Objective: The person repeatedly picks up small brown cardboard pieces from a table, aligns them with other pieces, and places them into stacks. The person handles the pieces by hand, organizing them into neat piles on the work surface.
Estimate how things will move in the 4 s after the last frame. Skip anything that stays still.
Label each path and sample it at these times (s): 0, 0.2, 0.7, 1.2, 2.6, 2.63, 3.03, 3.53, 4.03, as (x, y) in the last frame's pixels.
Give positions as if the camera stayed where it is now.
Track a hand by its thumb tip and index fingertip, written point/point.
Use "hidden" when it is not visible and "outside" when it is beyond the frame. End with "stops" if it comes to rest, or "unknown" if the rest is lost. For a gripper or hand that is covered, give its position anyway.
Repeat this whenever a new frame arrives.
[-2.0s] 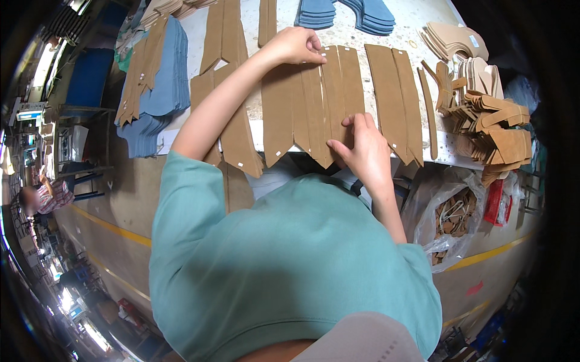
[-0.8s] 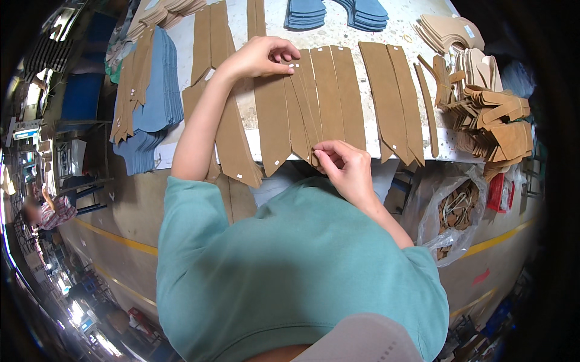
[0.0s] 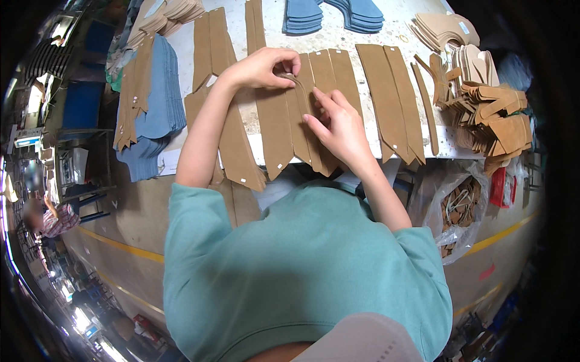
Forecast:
thin brown strips: (307, 109) (305, 93) (326, 100) (310, 108) (297, 125) (297, 125) (308, 119) (422, 93) (424, 95)
left hand: (291, 84)/(294, 74) (297, 75)/(303, 68) (304, 93)/(310, 87) (271, 81)/(267, 83) (250, 127)/(246, 119) (245, 129)/(242, 123) (187, 330)/(195, 327) (200, 341)/(210, 330) (217, 353)/(226, 348)
right hand: (309, 117)/(313, 97) (311, 109)/(309, 88) (348, 112)/(345, 102) (358, 128)/(356, 116) (325, 116)/(327, 111) (325, 116)/(327, 111) (339, 123)/(326, 119) (431, 112)/(430, 99) (432, 114)/(433, 102)

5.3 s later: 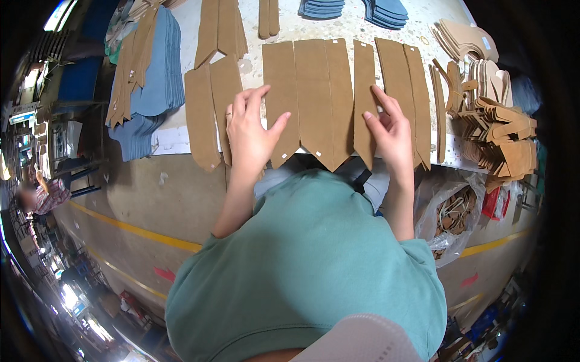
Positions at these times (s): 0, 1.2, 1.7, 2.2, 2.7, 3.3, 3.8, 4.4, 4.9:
wide brown pointed piece: (281, 100) (280, 97) (280, 96) (274, 95) (273, 100) (313, 92) (311, 98) (318, 95) (396, 95)
wide brown pointed piece: (314, 100) (314, 100) (314, 100) (314, 100) (314, 100) (327, 157) (328, 160) hidden hidden
narrow brown pointed piece: (341, 100) (333, 95) (335, 86) (412, 91) (418, 97) hidden hidden hidden hidden
narrow brown pointed piece: (364, 100) (343, 94) (344, 86) (420, 92) (424, 97) stops
left hand: (280, 111)/(266, 89) (274, 109)/(263, 89) (279, 117)/(269, 97) (285, 124)/(268, 89) (269, 113)/(267, 82) (312, 109)/(305, 69) (306, 113)/(300, 78) (308, 118)/(305, 92) (309, 119)/(309, 99)
right hand: (366, 112)/(371, 88) (347, 105)/(354, 79) (340, 104)/(344, 69) (426, 110)/(424, 84) (423, 117)/(430, 95) (331, 125)/(330, 97) (329, 132)/(323, 110) (334, 120)/(329, 90) (406, 115)/(407, 95)

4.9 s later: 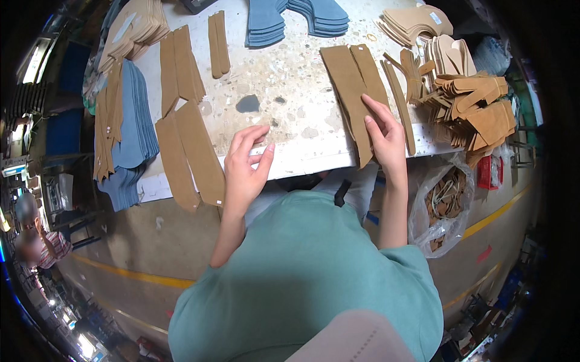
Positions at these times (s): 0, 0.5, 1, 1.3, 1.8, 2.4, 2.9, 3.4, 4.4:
wide brown pointed piece: (175, 161) (175, 161) (178, 166) (177, 165) (176, 161) (177, 164) (165, 215) (245, 133) (246, 136)
wide brown pointed piece: (201, 154) (201, 154) (201, 154) (201, 148) (200, 150) (199, 153) (285, 132) (267, 99) (280, 116)
left hand: (271, 146)/(268, 127) (168, 162)/(164, 153) (181, 172)/(167, 169) (185, 171)/(166, 168) (189, 169)/(169, 168) (181, 169)/(167, 158) (154, 203)/(151, 173) (240, 152)/(231, 118) (244, 158)/(235, 131)
right hand: (367, 118)/(363, 98) (363, 122)/(366, 106) (290, 155)/(284, 134) (223, 205)/(202, 187) (224, 194)/(220, 183) (227, 193)/(225, 187) (300, 104)/(295, 78) (295, 136)/(289, 124) (294, 132)/(289, 106)

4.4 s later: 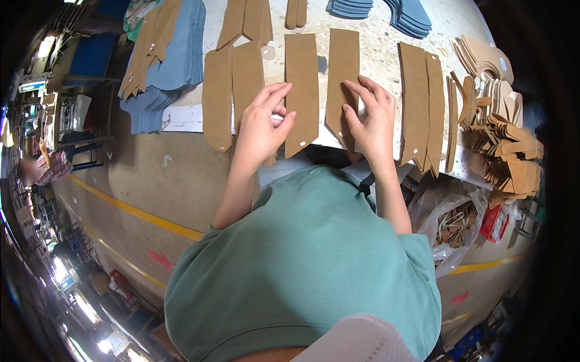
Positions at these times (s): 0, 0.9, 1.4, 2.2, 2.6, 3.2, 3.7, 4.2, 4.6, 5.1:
wide brown pointed piece: (343, 86) (328, 91) (332, 88) stops
narrow brown pointed piece: (232, 20) (232, 20) outside (248, 13) (390, 95) (368, 87) (359, 95) stops
narrow brown pointed piece: (256, 18) (256, 18) (256, 18) (256, 18) (256, 18) (257, 11) (256, 16) (246, 1) (361, 17) (385, 83)
left hand: (292, 114)/(292, 85) (287, 110)/(288, 83) (237, 16)/(228, 4) outside (297, 21)/(294, 19) (259, 15)/(243, 5) (256, 14)/(239, 0) outside (343, 16)/outside (344, 141)/(345, 104)
right hand: (350, 108)/(354, 80) (344, 107)/(342, 84) (349, 103)/(349, 82) (358, 94)/(357, 71) (386, 98)/(393, 62) (374, 100)/(382, 68) (363, 126)/(366, 101) (388, 118)/(394, 97) (407, 99)/(405, 81) (387, 111)/(391, 87)

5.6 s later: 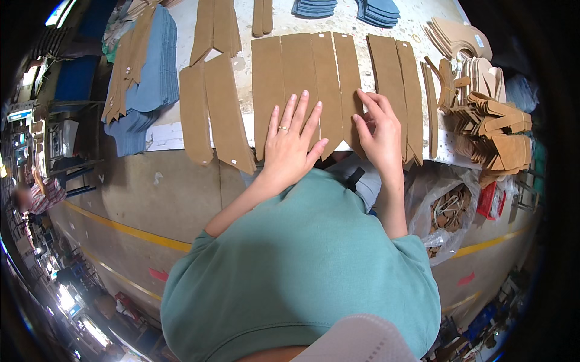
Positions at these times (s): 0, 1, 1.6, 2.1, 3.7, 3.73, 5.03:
narrow brown pointed piece: (351, 89) (370, 115) stops
thin brown strip: (257, 17) (257, 7) (258, 6) (307, 97) stops
thin brown strip: (267, 16) (267, 16) (267, 16) (267, 16) (292, 51) (295, 69) (308, 107)
left hand: (324, 141)/(321, 104) (261, 3)/(252, 1) outside (293, 87)/(294, 86) (303, 56)/(294, 48) (311, 78)/(301, 71) (268, 112)/(264, 103)
right hand: (360, 115)/(360, 92) (338, 107)/(338, 92) (345, 106)/(341, 87) (328, 100)/(324, 87) (340, 100)/(341, 78) (335, 103)/(336, 78) (352, 108)/(355, 102)

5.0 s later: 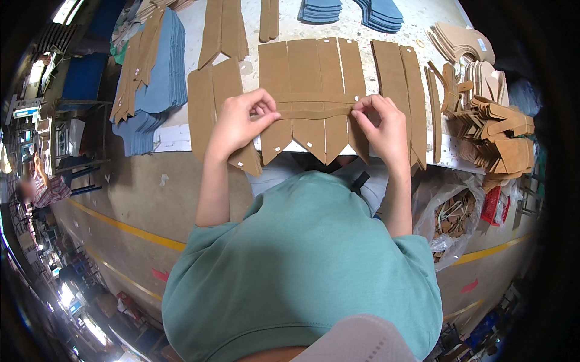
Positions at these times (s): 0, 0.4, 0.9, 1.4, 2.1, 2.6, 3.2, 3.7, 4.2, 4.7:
narrow brown pointed piece: (353, 81) (353, 81) (353, 81) (353, 81) (353, 81) (353, 81) (353, 81) (353, 81) (350, 85) (335, 99)
thin brown strip: (313, 98) (314, 95) (393, 111) (445, 113) (436, 118) (433, 109) stops
thin brown strip: (314, 111) (313, 99) (385, 113) (447, 113) (438, 118) (434, 109) stops
left hand: (274, 116)/(270, 107) (271, 94)/(270, 86) (392, 94)/(399, 84) (433, 69)/(428, 61) (413, 78)/(429, 80) (411, 75)/(425, 77) (429, 52)/(442, 46) (343, 36)/(341, 27) (334, 28)/(334, 20) (324, 42)/(326, 33)
right hand: (357, 113)/(360, 107) (355, 101)/(357, 94) (394, 99)/(418, 69) (444, 141)/(449, 129) (428, 138)/(447, 129) (432, 134)/(437, 125) (426, 137)/(438, 124) (381, 130)/(391, 107) (359, 132)/(369, 105) (342, 141)/(346, 117)

